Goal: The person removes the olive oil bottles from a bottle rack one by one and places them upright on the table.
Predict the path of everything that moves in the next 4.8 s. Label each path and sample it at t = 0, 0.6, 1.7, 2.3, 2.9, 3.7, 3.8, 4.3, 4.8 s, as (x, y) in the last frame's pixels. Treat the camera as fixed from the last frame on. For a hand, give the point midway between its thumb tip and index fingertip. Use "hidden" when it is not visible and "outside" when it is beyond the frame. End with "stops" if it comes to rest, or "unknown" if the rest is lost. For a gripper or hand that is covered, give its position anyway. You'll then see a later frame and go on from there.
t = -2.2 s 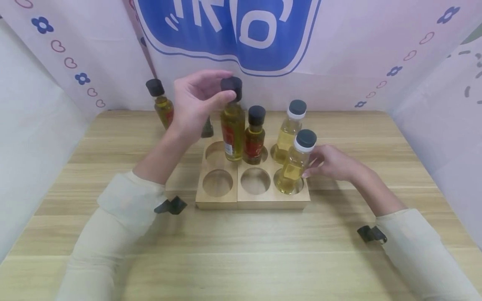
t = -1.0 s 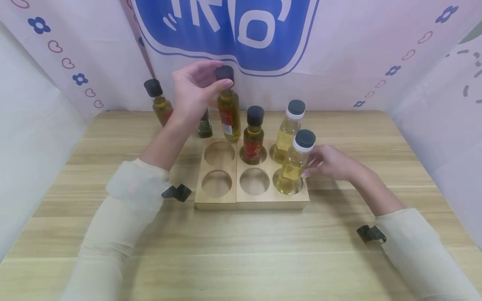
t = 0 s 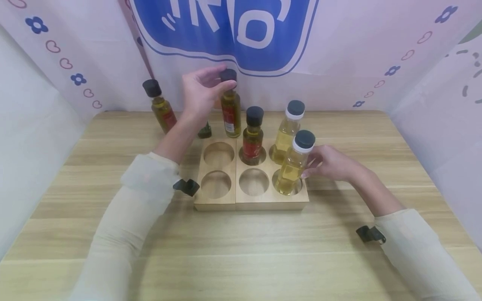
left hand: (225, 74) (226, 81) (227, 81) (226, 81) (225, 80) (219, 79) (222, 82) (245, 109) (250, 117)

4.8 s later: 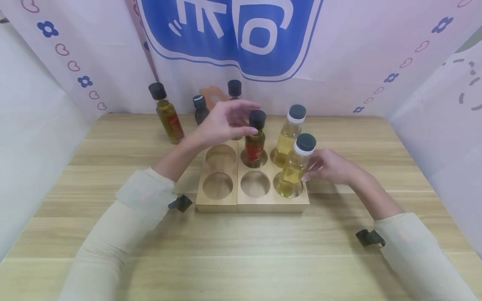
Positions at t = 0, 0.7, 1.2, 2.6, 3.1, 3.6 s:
olive oil bottle with red label and black cap: (255, 143) (255, 143) (255, 142) (255, 138) (256, 134) (257, 129)
left hand: (252, 120) (253, 117) (255, 119) (256, 112) (258, 104) (258, 96)

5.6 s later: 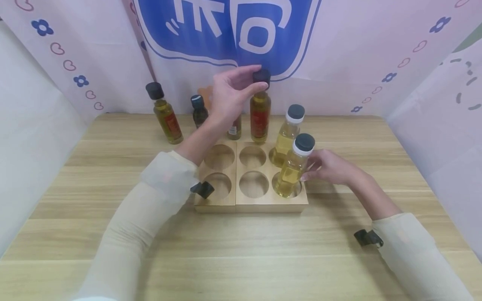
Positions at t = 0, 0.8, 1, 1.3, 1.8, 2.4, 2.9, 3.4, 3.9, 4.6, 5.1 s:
left hand: (257, 76) (260, 77) (260, 78) (260, 80) (261, 83) (263, 85) (265, 85) stops

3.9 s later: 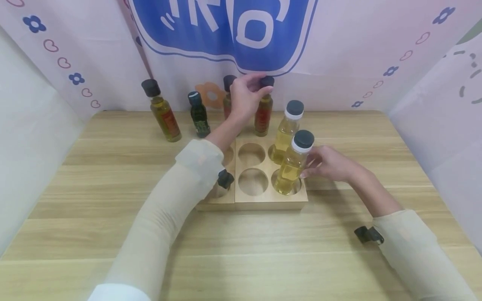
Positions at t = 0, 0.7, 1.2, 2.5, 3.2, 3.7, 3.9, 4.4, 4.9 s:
left hand: (263, 81) (265, 81) (265, 84) (215, 135) (205, 153) stops

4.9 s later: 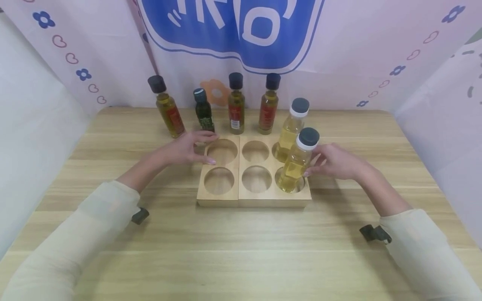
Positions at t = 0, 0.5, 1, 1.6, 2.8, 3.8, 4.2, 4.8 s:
clear bottle of pale yellow oil: (291, 131) (291, 131) (291, 131) (291, 131) (289, 132) (297, 118) (303, 109) (310, 98)
right hand: (297, 167) (306, 136) (305, 112) (292, 107) (288, 110) (308, 83) (313, 74) (318, 65)

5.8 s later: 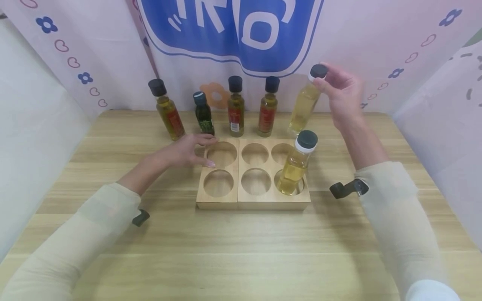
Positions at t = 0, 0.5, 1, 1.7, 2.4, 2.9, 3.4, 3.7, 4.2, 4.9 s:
right hand: (308, 74) (302, 80) (303, 78) (302, 79) (312, 79) (315, 87) (311, 104) (305, 121) (299, 141) (297, 143)

